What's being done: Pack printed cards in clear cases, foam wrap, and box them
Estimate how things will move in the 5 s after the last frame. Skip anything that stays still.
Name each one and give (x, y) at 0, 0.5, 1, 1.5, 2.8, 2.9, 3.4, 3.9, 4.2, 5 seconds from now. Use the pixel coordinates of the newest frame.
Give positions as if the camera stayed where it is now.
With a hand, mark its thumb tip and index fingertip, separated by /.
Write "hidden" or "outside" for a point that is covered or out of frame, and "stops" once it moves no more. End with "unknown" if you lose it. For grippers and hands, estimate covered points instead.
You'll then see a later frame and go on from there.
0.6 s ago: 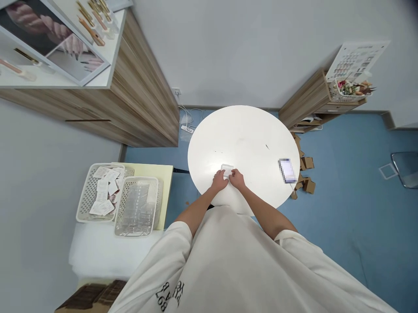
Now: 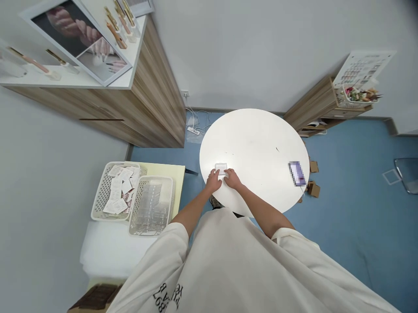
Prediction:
brown cardboard mailer box: hidden hidden outside outside outside outside outside (142, 289) (214, 232) (260, 181)
left hand: (220, 181)/(219, 170) (223, 188)/(222, 177) (234, 225)/(232, 213) (196, 274)/(191, 261) outside outside outside outside (220, 268)/(220, 249) (255, 200)/(258, 194)
right hand: (226, 178)/(224, 171) (237, 186)/(235, 180) (248, 219)/(243, 213) (209, 254)/(204, 248) outside outside outside (179, 290)/(167, 279) (241, 241)/(229, 230) (276, 200)/(269, 195)

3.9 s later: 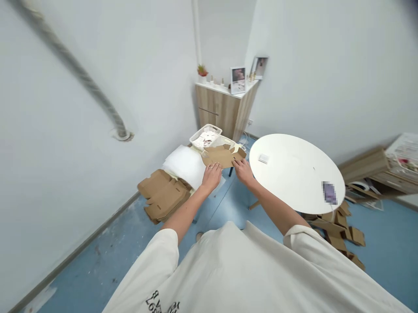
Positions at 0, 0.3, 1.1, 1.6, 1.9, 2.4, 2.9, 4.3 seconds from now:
brown cardboard mailer box: (222, 156) (262, 159) (295, 168) stops
left hand: (221, 171)/(224, 165) (261, 171)/(263, 165) (287, 175)/(290, 175) (281, 174)/(283, 175) (285, 176)/(288, 175) (286, 175)/(292, 171) (287, 175)/(291, 173) (285, 173)/(286, 168)
right hand: (236, 167)/(231, 162) (276, 171)/(269, 165) (304, 183)/(299, 181) (297, 183)/(292, 183) (298, 182)/(293, 182) (303, 167)/(301, 167) (305, 169)/(303, 169) (293, 179)/(296, 169)

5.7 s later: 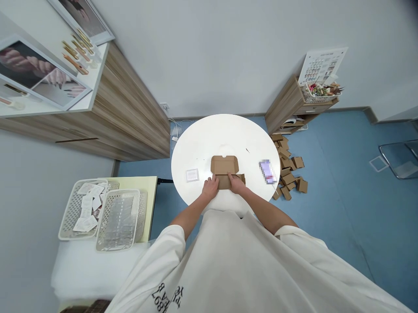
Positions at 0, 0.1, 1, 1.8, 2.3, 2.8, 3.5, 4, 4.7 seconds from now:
foam-wrapped clear card case: (192, 175) (192, 175) (192, 175) (192, 175) (192, 175) (192, 175) (193, 175) (224, 181) (226, 182)
left hand: (217, 189)/(219, 180) (217, 190)/(221, 178) (218, 191)/(221, 179) (217, 191)/(221, 180) (217, 191)/(221, 181) (205, 180)/(204, 174) (194, 177)/(188, 175) (222, 185)/(218, 182) (212, 175)/(210, 170)
right hand: (230, 189)/(229, 172) (230, 188)/(229, 172) (241, 184)/(238, 176) (232, 190)/(234, 187) (235, 191)/(232, 181) stops

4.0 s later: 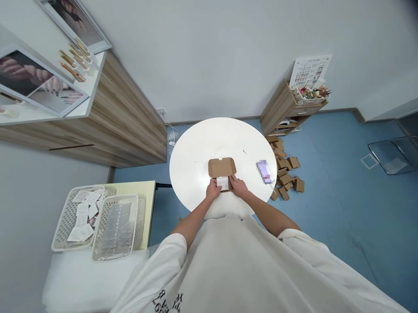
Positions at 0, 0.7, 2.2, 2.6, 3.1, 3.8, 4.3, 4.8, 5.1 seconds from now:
brown cardboard mailer box: (222, 173) (223, 174) (221, 176) (222, 177) (221, 173) (221, 173) (220, 173) (220, 175) (219, 183)
left hand: (221, 187)/(217, 183) (211, 177)/(209, 172) (213, 184)/(214, 179) (214, 191)/(213, 177) (212, 177)/(208, 170) (210, 175)/(211, 170) (213, 186)/(211, 171) (210, 182)/(210, 173) (210, 192)/(208, 184)
right hand: (234, 189)/(229, 177) (234, 191)/(230, 179) (231, 179)/(230, 176) (233, 187)/(232, 173) (232, 176)/(233, 168) (233, 173)/(230, 168) (227, 182)/(230, 168) (231, 174)/(233, 167) (230, 187)/(231, 181)

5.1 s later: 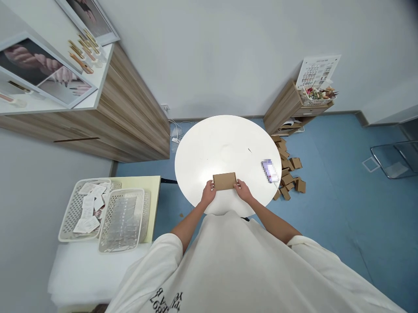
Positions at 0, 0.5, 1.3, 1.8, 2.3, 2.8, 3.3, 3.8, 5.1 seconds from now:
brown cardboard mailer box: (225, 181) (225, 181) (279, 178) (325, 163) hidden hidden hidden hidden hidden
left hand: (216, 189)/(213, 181) (217, 189)/(214, 180) (269, 189)/(269, 177) (307, 179)/(309, 166) (293, 179)/(292, 169) (272, 183)/(270, 173) (235, 194)/(233, 183) (186, 212)/(182, 201) (120, 242)/(122, 228)
right hand: (236, 185)/(236, 179) (233, 188)/(234, 181) (289, 185)/(289, 178) (324, 183)/(332, 176) (309, 183)/(306, 178) (289, 181)/(285, 175) (252, 188)/(248, 181) (202, 206)/(200, 199) (133, 228)/(131, 227)

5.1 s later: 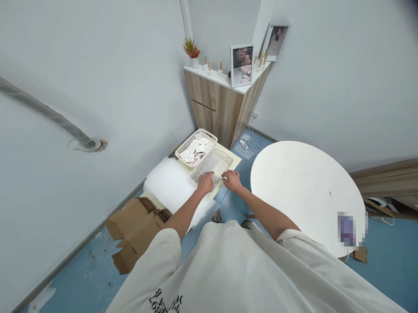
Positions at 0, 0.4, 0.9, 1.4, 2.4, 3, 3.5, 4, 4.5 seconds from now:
empty clear plastic case: (217, 178) (217, 172) (216, 168) (251, 176) (300, 208) (300, 210) (298, 208) stops
left hand: (210, 181)/(215, 173) (211, 179)/(216, 171) (212, 172)/(213, 164) (246, 174)/(247, 171) (296, 214)/(296, 207) (295, 218)/(295, 212) (294, 208)/(293, 204) stops
right hand: (224, 179)/(221, 177) (219, 175)/(219, 174) (221, 171)/(220, 170) (258, 176)/(256, 174) (303, 216)/(297, 211) (307, 221)/(304, 211) (305, 213)/(301, 209) (306, 210)/(302, 213) (303, 214)/(300, 212)

